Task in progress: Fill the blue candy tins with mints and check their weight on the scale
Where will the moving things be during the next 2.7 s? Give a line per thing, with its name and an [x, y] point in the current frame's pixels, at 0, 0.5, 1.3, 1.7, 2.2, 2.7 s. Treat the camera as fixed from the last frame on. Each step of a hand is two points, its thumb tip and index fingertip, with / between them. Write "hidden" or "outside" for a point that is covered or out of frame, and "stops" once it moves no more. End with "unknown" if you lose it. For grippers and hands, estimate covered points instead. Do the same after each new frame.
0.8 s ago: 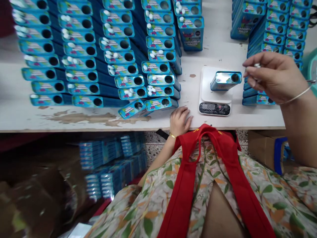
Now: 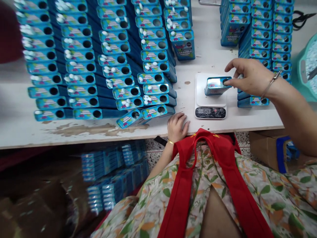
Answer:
blue candy tin: [218, 85] [218, 85] [218, 85] [218, 85] [222, 79] [238, 38]
handful of white mints: [249, 85] [247, 74] [230, 82] [242, 98] [239, 125] [239, 125]
left hand: [188, 122]/[187, 117] [188, 122]/[187, 117] [188, 122]/[187, 117] [188, 122]/[187, 118] [224, 83]/[224, 70] [233, 44]/[236, 29]
right hand: [223, 85]/[224, 76] [236, 66]/[237, 69] [222, 75]/[228, 76] [236, 92]/[233, 93] [240, 117]/[233, 119] [240, 117]/[231, 119]

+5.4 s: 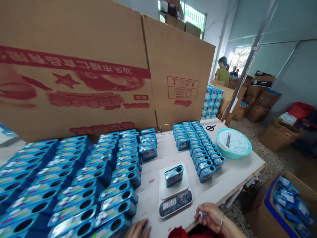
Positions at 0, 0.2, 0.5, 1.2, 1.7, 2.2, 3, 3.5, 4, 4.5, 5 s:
blue candy tin: [174, 176] [174, 176] [174, 176] [174, 176] [174, 176] [174, 176] [174, 176] [174, 176] [174, 176] [174, 176] [184, 146]
handful of white mints: [202, 214] [202, 216] [197, 199] [188, 165] [183, 159] hidden hidden hidden hidden hidden hidden
right hand: [198, 205]/[196, 212] [197, 206]/[197, 212] [196, 218]/[197, 217] [181, 171]/[182, 169] [178, 167]/[177, 166] [182, 176]/[181, 166] [192, 183]/[193, 180] [195, 199]/[199, 197] [196, 198]/[199, 199] [191, 192]/[188, 195] [197, 193]/[194, 199]

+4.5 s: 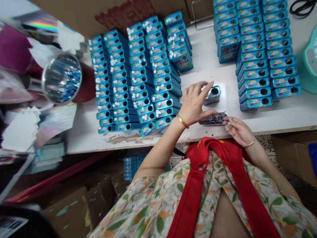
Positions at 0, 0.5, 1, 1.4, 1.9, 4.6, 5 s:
blue candy tin: [212, 95] [230, 54] stops
blue candy tin: [182, 59] [182, 59] [184, 55] [212, 86] [211, 93] stops
left hand: [218, 108]/[215, 91] [228, 61]/[231, 50] [188, 58]/[186, 56] [213, 84]/[212, 82] [203, 110]/[201, 108] [195, 130]/[194, 124] [195, 130]/[194, 124]
right hand: [228, 119]/[225, 119] [234, 121]/[229, 122] [232, 123]/[229, 122] [236, 128]/[234, 126] [231, 133]/[231, 135] [249, 77]/[248, 75] [216, 89]/[213, 89]

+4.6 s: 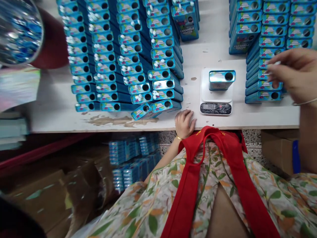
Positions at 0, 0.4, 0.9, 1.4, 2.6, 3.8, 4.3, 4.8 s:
right hand: [268, 66]/[268, 64] [228, 75]/[225, 75] [235, 65]/[238, 68] [235, 75]/[235, 76] outside unknown

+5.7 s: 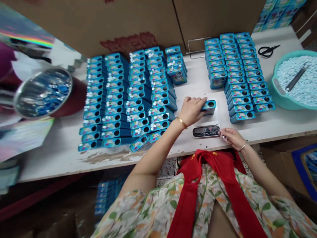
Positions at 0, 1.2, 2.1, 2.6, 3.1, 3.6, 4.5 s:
blue candy tin: [208, 106] [217, 83] stops
blue candy tin: [177, 73] [182, 77] [191, 106] [191, 106] [196, 104] [191, 107] [191, 105]
left hand: [206, 112]/[206, 98] [185, 83]/[185, 83] [175, 113]/[173, 105] [190, 119]/[186, 103] [203, 112]/[202, 98] [193, 118]/[191, 105] [189, 113]/[185, 100]
right hand: [220, 131]/[219, 134] [212, 123]/[212, 120] [215, 137]/[214, 137] [219, 133]/[219, 134] [208, 127]/[211, 127] [190, 100]/[194, 100] [187, 97]/[187, 98]

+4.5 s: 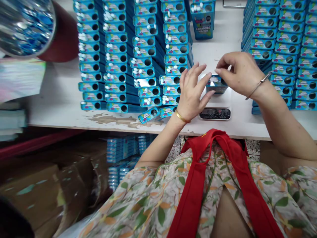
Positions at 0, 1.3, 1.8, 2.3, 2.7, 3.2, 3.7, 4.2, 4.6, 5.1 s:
blue candy tin: [216, 83] [216, 83] [216, 83] [216, 83] [216, 83] [216, 83] [216, 83] [256, 71] stops
blue candy tin: [203, 19] [203, 19] [203, 19] [203, 19] [203, 19] [203, 19] [203, 19] [203, 19] [207, 16] [222, 71]
left hand: [215, 93]/[212, 74] [179, 93]/[176, 80] [184, 94]/[184, 86] [187, 97]/[187, 90] [183, 100]/[184, 94] [185, 98]/[186, 92] [215, 96]/[212, 77] [252, 77]/[256, 67] [219, 17]/[213, 17] [225, 70]/[221, 71]

